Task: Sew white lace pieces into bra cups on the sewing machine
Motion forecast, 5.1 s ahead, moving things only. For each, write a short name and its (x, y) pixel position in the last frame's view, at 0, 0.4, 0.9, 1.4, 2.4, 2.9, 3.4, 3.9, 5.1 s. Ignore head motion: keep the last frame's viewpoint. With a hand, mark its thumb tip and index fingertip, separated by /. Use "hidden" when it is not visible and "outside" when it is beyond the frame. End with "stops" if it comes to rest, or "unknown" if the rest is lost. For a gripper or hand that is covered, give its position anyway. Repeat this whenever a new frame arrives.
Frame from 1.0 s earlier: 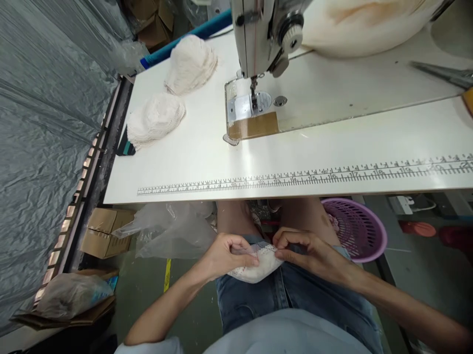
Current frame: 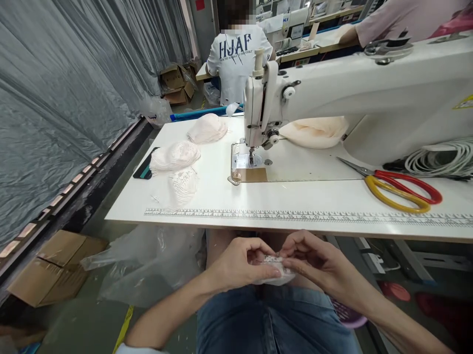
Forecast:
white lace cup piece with sheer mesh: (276, 270) (279, 288) (272, 281) (270, 283) (271, 279) (275, 275) (277, 275) (274, 287) (276, 283)
left hand: (289, 272)/(279, 261) (286, 280)/(276, 276) (288, 277)/(282, 277) (283, 278)/(278, 277) (285, 274)/(276, 277) (288, 271)/(279, 277) (289, 272)/(281, 278) (276, 283)/(283, 289) (281, 282)/(277, 287)
right hand: (284, 258)/(285, 254) (294, 264)/(287, 264) (287, 276)/(284, 274) (283, 271)/(286, 280) (286, 273)/(284, 278) (293, 270)/(296, 278) (293, 275)/(288, 271) (278, 269)/(278, 276) (285, 269)/(283, 269)

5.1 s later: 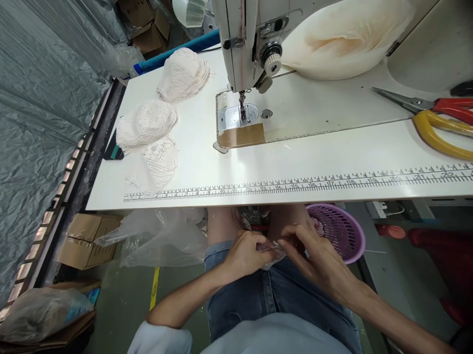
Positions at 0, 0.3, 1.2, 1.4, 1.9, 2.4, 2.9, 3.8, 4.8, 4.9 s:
white lace cup piece with sheer mesh: (273, 256) (271, 262) (281, 261) (290, 260) (289, 255) (290, 254) (296, 261) (281, 269) (277, 265) (276, 266)
left hand: (279, 253)/(275, 257) (277, 256)/(271, 262) (297, 267)/(283, 262) (302, 265)/(292, 261) (274, 251)/(276, 263) (281, 250)/(281, 259) (306, 265)/(294, 249) (287, 279)/(273, 270) (284, 268)/(273, 267) (283, 266)/(273, 267)
right hand: (284, 243)/(282, 244) (280, 247)/(264, 249) unknown

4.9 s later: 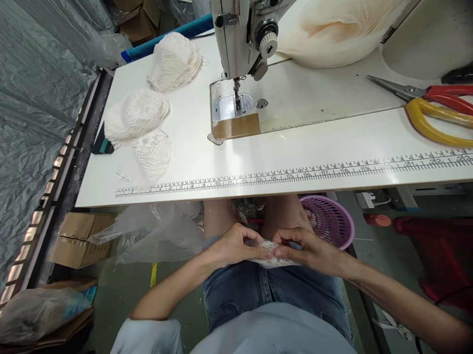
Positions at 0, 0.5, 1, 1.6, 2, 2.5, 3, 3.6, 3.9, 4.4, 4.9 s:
white lace cup piece with sheer mesh: (271, 256) (277, 264) (272, 261) (262, 256) (257, 253) (250, 246) (250, 245) (232, 240) (212, 178) (226, 155) (225, 153)
left hand: (278, 255)/(268, 257) (272, 274)/(260, 266) (277, 264)/(268, 260) (254, 255)/(255, 255) (256, 258)/(249, 255) (248, 246)/(242, 248) (252, 249)/(249, 246) (235, 234)/(232, 236) (222, 152)/(211, 152) (235, 129)/(223, 122) (234, 128)/(226, 121)
right hand: (275, 254)/(281, 258) (276, 257)/(290, 263) (275, 256)/(291, 263) (265, 250)/(281, 257) (259, 249)/(277, 255) (258, 238)/(273, 249) (255, 238)/(271, 249) (242, 229)/(263, 239) (233, 144)/(247, 152) (256, 113)/(243, 119) (257, 122)/(243, 131)

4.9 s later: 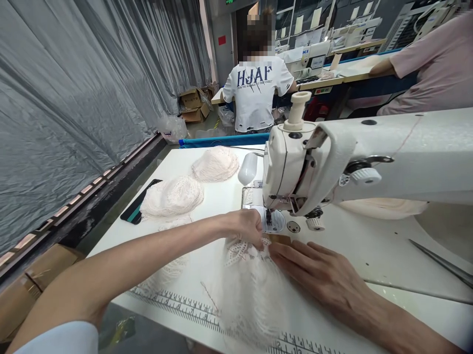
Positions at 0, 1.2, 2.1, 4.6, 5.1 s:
white lace cup piece: (164, 273) (164, 273) (164, 273) (167, 263) outside
white lace cup piece with sheer mesh: (251, 285) (246, 264) (253, 250) hidden hidden
left hand: (264, 252)/(257, 245) (256, 235)/(250, 230) (250, 227)/(270, 219) (174, 231)/(173, 227) (179, 350)/(185, 309)
right hand: (292, 263)/(273, 259) (289, 257)/(271, 256) (284, 248)/(271, 244) unknown

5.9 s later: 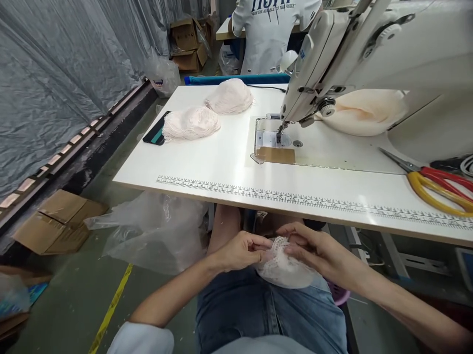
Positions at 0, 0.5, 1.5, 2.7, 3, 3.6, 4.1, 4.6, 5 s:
white lace cup piece: (281, 260) (281, 262) (275, 270) (275, 267) (274, 267) (265, 272) (265, 270) (270, 269) (270, 268)
white lace cup piece with sheer mesh: (290, 270) (284, 270) (279, 270) (279, 264) (278, 264) (269, 268) (269, 267) (273, 265) (273, 266)
left hand: (281, 257)/(283, 256) (274, 257)/(275, 262) (272, 272)/(273, 274) (268, 282)/(267, 276) (264, 274)/(265, 272) (260, 264)/(267, 264) (254, 276)/(263, 265) (269, 276)/(270, 274) (266, 274)/(268, 271)
right hand: (284, 244)/(276, 237) (280, 246)/(285, 258) (280, 266)/(283, 270) (279, 271)/(283, 271) (280, 269)/(283, 271) (280, 265)/(282, 270) (276, 268)/(278, 271) (272, 270)/(276, 273) (272, 270)/(276, 274)

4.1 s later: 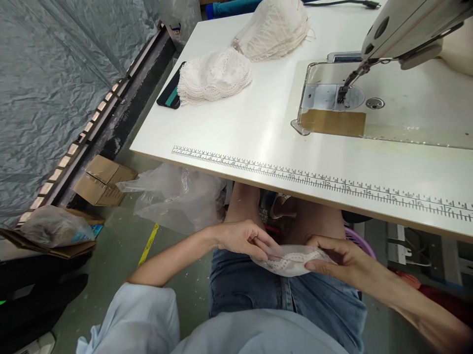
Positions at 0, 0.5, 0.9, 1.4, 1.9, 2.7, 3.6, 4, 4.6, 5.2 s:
white lace cup piece: (290, 262) (296, 261) (296, 260) (289, 258) (292, 260) (292, 259) (291, 264) (296, 264) (305, 263) (333, 264)
white lace cup piece with sheer mesh: (294, 259) (300, 258) (300, 258) (293, 257) (294, 259) (293, 261) (293, 268) (297, 268) (306, 267) (342, 265)
left hand: (276, 267)/(286, 253) (294, 269)/(295, 265) (290, 266)/(292, 261) (289, 272)/(291, 261) (293, 266)/(290, 262) (302, 271)/(291, 266) (305, 266)/(293, 267) (311, 272)/(300, 266) (322, 265)/(301, 262) (355, 269)/(331, 259)
right hand: (304, 263)/(305, 264) (298, 263)/(301, 266) (299, 265)/(301, 266) (294, 261)/(299, 269) (295, 262)/(297, 267) (294, 260)/(298, 269) (299, 260)/(299, 268) (302, 260)/(308, 271) (313, 261)/(312, 267) unknown

